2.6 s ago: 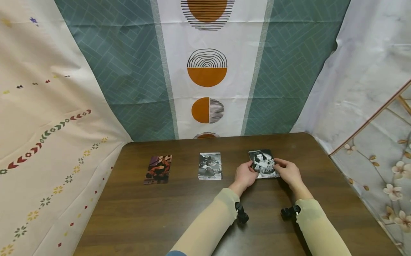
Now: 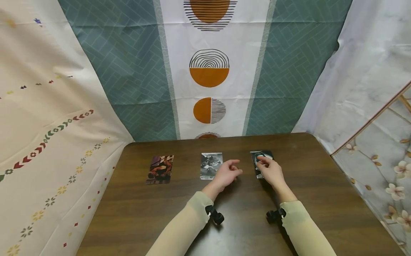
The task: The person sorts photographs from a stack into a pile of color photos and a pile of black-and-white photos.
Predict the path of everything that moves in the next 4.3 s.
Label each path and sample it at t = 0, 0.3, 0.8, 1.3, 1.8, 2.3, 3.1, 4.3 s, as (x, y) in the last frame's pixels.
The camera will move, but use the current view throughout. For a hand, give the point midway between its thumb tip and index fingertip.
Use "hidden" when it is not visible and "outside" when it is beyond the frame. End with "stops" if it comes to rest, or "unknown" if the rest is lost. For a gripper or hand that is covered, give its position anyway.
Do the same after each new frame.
left hand: (240, 167) (225, 168) (203, 165) (199, 168) stops
right hand: (256, 160) (242, 162) (225, 167) (222, 168) stops

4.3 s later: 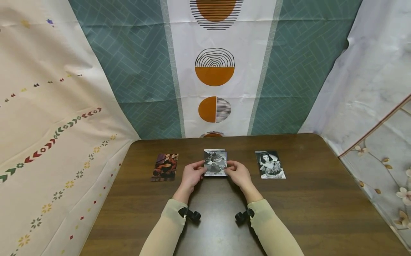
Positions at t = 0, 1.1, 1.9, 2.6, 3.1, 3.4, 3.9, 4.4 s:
gray-toned black-and-white scene photo: (215, 162) (240, 160) (262, 163) (271, 164) stops
left hand: (204, 165) (229, 165) (250, 168) (260, 169) stops
right hand: (224, 167) (250, 164) (271, 167) (281, 167) stops

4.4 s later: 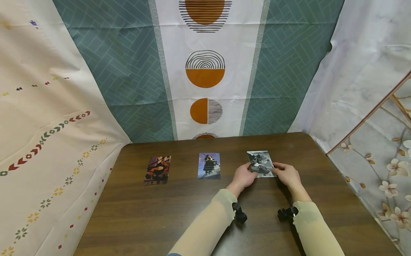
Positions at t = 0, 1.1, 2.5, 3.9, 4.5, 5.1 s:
left hand: (252, 168) (229, 171) (196, 167) stops
right hand: (272, 166) (254, 164) (216, 168) (215, 165) stops

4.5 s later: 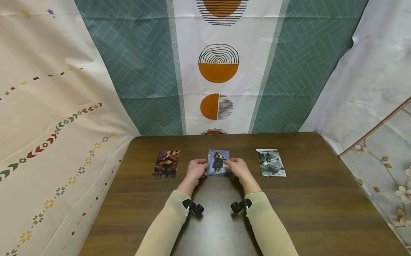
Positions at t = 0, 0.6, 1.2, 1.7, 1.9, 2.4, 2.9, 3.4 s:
purple-blue color photo of a figure in a dark dress: (218, 162) (218, 162) (218, 162) (213, 161) (206, 159) (181, 160) (167, 162) (166, 164)
left hand: (207, 163) (207, 162) (207, 163) (202, 161) (194, 161) (169, 161) (154, 162) (154, 163)
right hand: (226, 161) (226, 160) (226, 162) (222, 162) (214, 161) (188, 161) (174, 165) (173, 165)

